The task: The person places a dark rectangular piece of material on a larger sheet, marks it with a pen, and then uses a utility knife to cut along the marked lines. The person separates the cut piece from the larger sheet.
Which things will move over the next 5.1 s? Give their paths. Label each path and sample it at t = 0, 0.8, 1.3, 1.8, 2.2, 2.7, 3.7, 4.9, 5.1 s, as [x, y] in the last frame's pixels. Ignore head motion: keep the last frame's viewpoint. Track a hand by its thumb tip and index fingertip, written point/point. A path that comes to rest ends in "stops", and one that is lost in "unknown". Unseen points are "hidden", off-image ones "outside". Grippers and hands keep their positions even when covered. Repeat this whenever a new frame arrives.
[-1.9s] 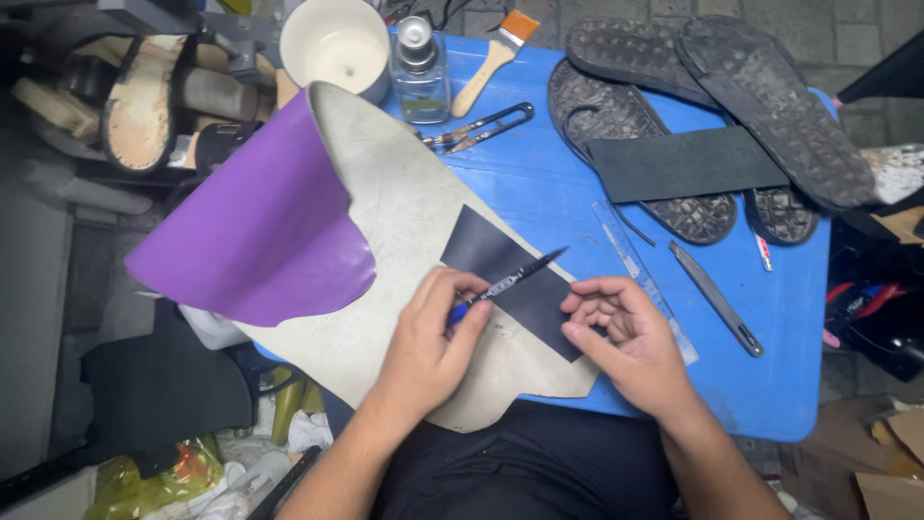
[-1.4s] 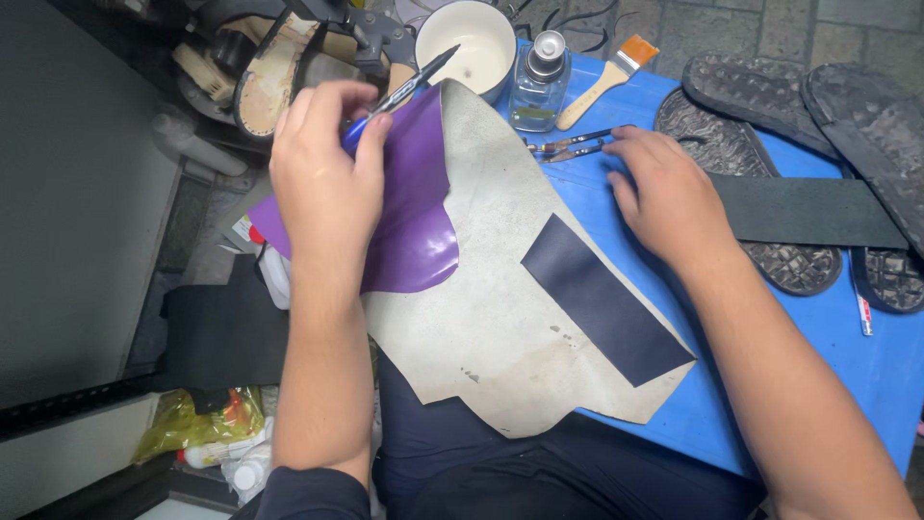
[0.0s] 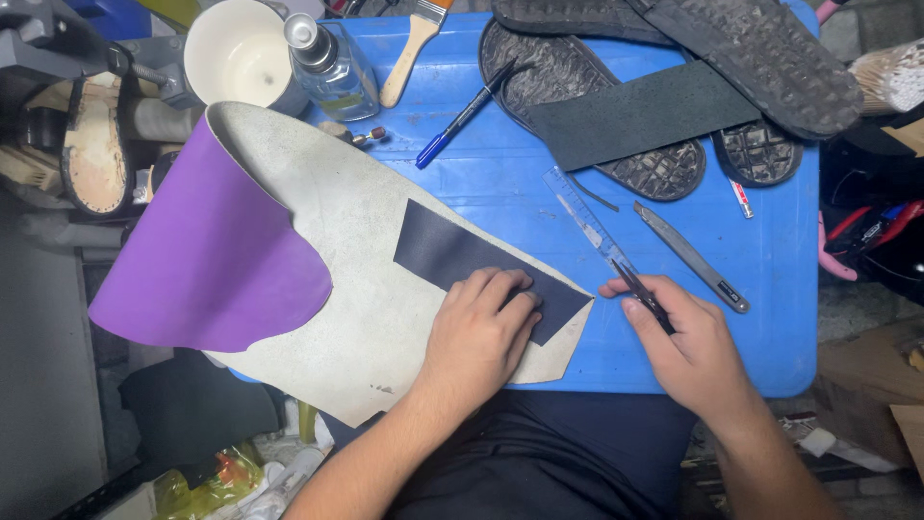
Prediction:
dark navy rectangular template piece: [484, 264] [491, 279] [494, 280] [484, 276] [491, 272] [497, 272] [500, 282] [488, 238] [488, 236]
large purple and cream leather sheet: [344, 267] [344, 267] [344, 267] [344, 267] [344, 267] [350, 273] [352, 281] [381, 313] [379, 312]
black thread snips: [641, 295] [612, 315] [613, 322] [614, 317] [663, 336] [648, 329] [623, 277] [602, 350] [594, 351]
left hand: [538, 317]/[535, 298] [459, 267]/[396, 221] [425, 254]/[391, 228] [535, 335]/[528, 308] [550, 327]/[549, 305] [554, 331]/[580, 299] [492, 295]/[515, 245] [561, 235]/[553, 208] [563, 236]/[552, 209]
right hand: [628, 305]/[611, 285] [584, 322]/[596, 294] [584, 323]/[595, 300] [587, 322]/[596, 294] [624, 343]/[631, 313] [648, 345]/[637, 311] [592, 302]/[592, 287] [612, 324]/[589, 299] [601, 325]/[578, 303]

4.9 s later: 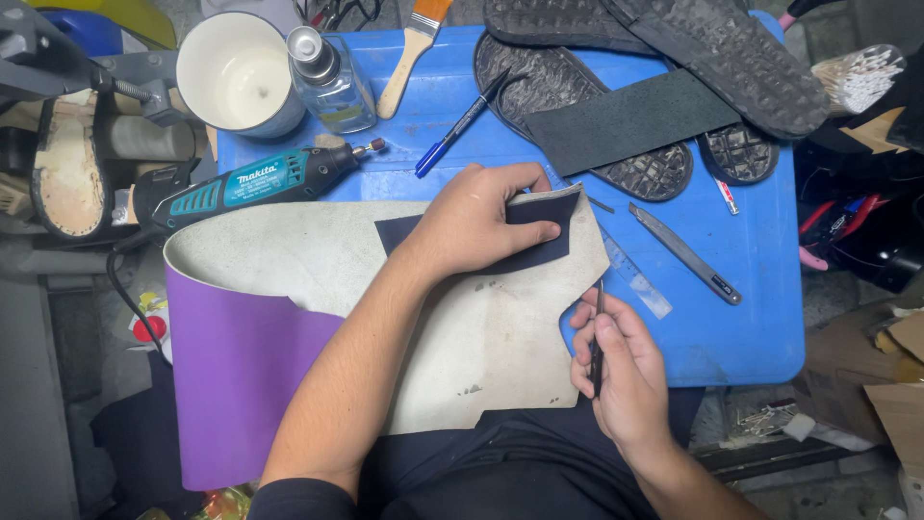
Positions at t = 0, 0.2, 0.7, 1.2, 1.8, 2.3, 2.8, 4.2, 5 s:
black thread snips: [596, 344] [588, 346] [582, 327] [584, 328] [585, 324] [584, 321] [585, 320] [592, 290] [593, 288]
right hand: [605, 319]/[580, 296] [594, 320]/[570, 300] [589, 311]/[566, 318] [590, 310]/[566, 315] [590, 300]/[566, 281] [590, 299]/[566, 305] [592, 300]/[571, 308] [599, 264]/[580, 233] [603, 253]/[583, 228]

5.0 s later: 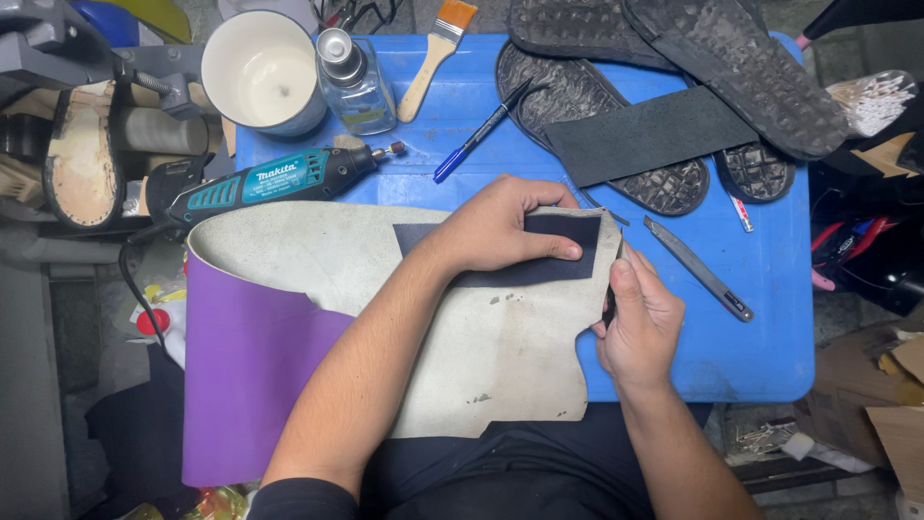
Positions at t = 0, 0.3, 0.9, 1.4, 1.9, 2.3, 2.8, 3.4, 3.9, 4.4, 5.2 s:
dark navy rectangular template piece: [501, 251] [506, 248] [498, 243] [502, 252] [499, 248] [499, 247] [496, 245] [498, 245] [514, 246] [529, 269] [531, 276]
black thread snips: [611, 296] [642, 295] [639, 224] [620, 230] [623, 226] [623, 227] [620, 224] [615, 222] [639, 222] [647, 253] [662, 345]
small triangular purple leather scrap: hidden [665, 255] hidden hidden hidden hidden hidden hidden hidden [633, 225] [638, 236]
left hand: [578, 256]/[578, 226] [579, 258]/[575, 222] [515, 297]/[504, 215] [512, 293]/[513, 235] [510, 288]/[508, 235] [509, 287]/[506, 234] [508, 286]/[507, 232] [507, 279]/[506, 242] [478, 266]/[463, 193] [479, 266]/[469, 221] [578, 303]/[575, 253]
right hand: [622, 262]/[602, 236] [650, 259]/[654, 224] [623, 219]/[627, 196] [592, 241]/[599, 207] [591, 230]/[608, 198] [589, 231]/[606, 201] [586, 231]/[609, 202] [578, 225]/[602, 193] [595, 233]/[604, 198] [622, 265]/[617, 253] [672, 339]/[638, 337]

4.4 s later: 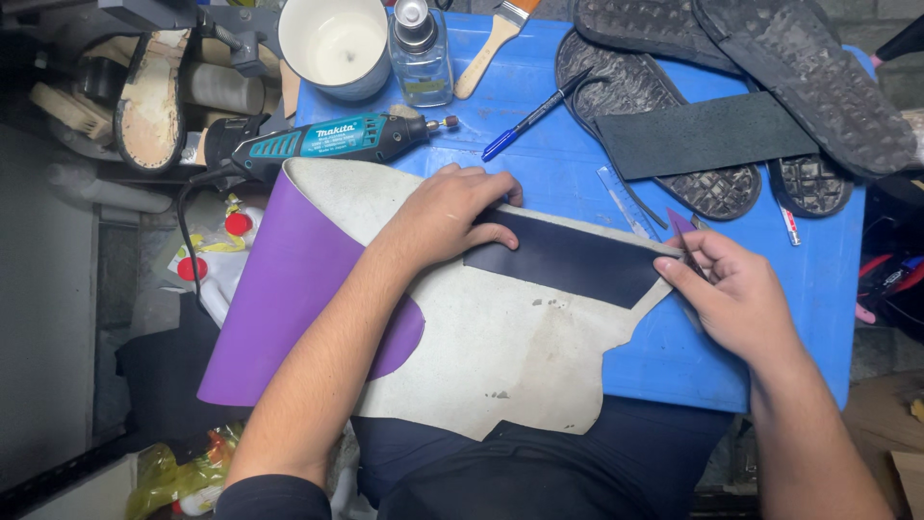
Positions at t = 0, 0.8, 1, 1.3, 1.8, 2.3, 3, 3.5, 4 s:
black thread snips: [690, 256] [693, 350] [676, 346] [658, 342] [654, 342] [646, 340] [640, 338] [632, 337] [631, 341]
left hand: [518, 248]/[513, 202] [616, 296]/[617, 246] [618, 297]/[619, 247] [618, 296]/[621, 247] [616, 298]/[617, 248] stops
right hand: [662, 266]/[658, 253] [704, 345]/[668, 340] [685, 355]/[650, 340] [660, 341]/[630, 338] [654, 337]/[650, 364] [644, 339]/[640, 357] [635, 339]/[637, 358] [626, 337]/[655, 364] [636, 348]/[634, 350]

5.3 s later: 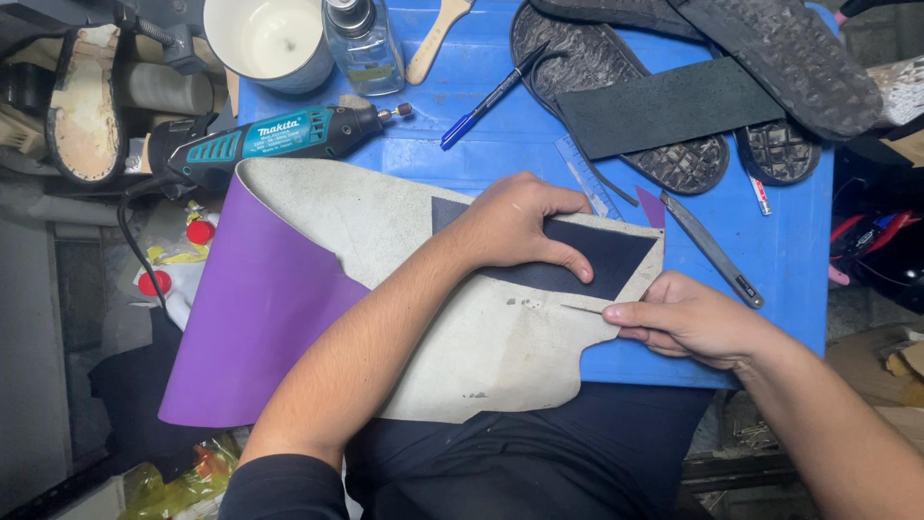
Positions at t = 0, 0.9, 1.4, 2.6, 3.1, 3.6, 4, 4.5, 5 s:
dark navy rectangular template piece: [544, 253] [542, 253] [510, 203] [437, 139] [425, 137] [445, 228] [444, 247] [428, 246] [430, 245]
large purple and cream leather sheet: [410, 292] [407, 294] [423, 313] [474, 309] [480, 325] [518, 349] [517, 364] [508, 361] [515, 356]
black thread snips: [603, 313] [602, 321] [615, 341] [503, 495] [576, 470] [525, 427] [454, 367] [407, 336] [685, 239]
left hand: [590, 282]/[587, 231] [588, 280]/[579, 232] [578, 207]/[536, 162] [465, 84]/[415, 96] [447, 91]/[395, 95] [456, 171]/[401, 151] [438, 188]/[410, 192] [419, 241]/[414, 208] [445, 336]/[456, 225]
right hand: [612, 310]/[631, 334] [619, 320]/[616, 329] [567, 339]/[608, 332] [509, 492]/[497, 434] [570, 444]/[590, 442] [655, 477]/[674, 483] [497, 366]/[503, 316] [471, 335]/[503, 314] [725, 241]/[760, 211]

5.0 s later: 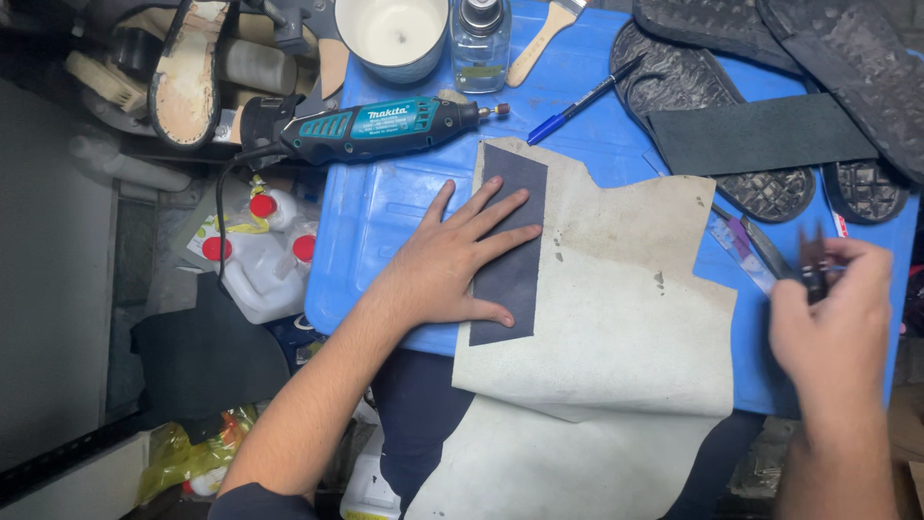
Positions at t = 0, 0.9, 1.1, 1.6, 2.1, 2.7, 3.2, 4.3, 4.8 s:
dark navy rectangular template piece: [508, 246] [508, 246] [508, 246] [518, 250] [523, 263] [526, 251] stops
large purple and cream leather sheet: [585, 364] [585, 364] [585, 364] [604, 356] [643, 351] [663, 339] [654, 325] stops
grey utility knife: [768, 250] [773, 269] [822, 286] [779, 293] [789, 311] [582, 342] [578, 343] [578, 342] [602, 271]
left hand: [508, 336]/[535, 230] [504, 333]/[538, 226] [502, 333]/[539, 228] [525, 333]/[542, 225] [542, 342]/[547, 233] [547, 299]/[538, 213] [531, 293]/[534, 211] [536, 289]/[533, 208] [543, 316]/[531, 204]
right hand: [795, 281]/[835, 257] [780, 299]/[795, 275] [811, 305]/[819, 295] [739, 294]/[778, 266] [790, 283]/[788, 272] [583, 345]/[593, 313] [578, 346]/[577, 309] [580, 344]/[579, 313] [617, 282]/[603, 262]

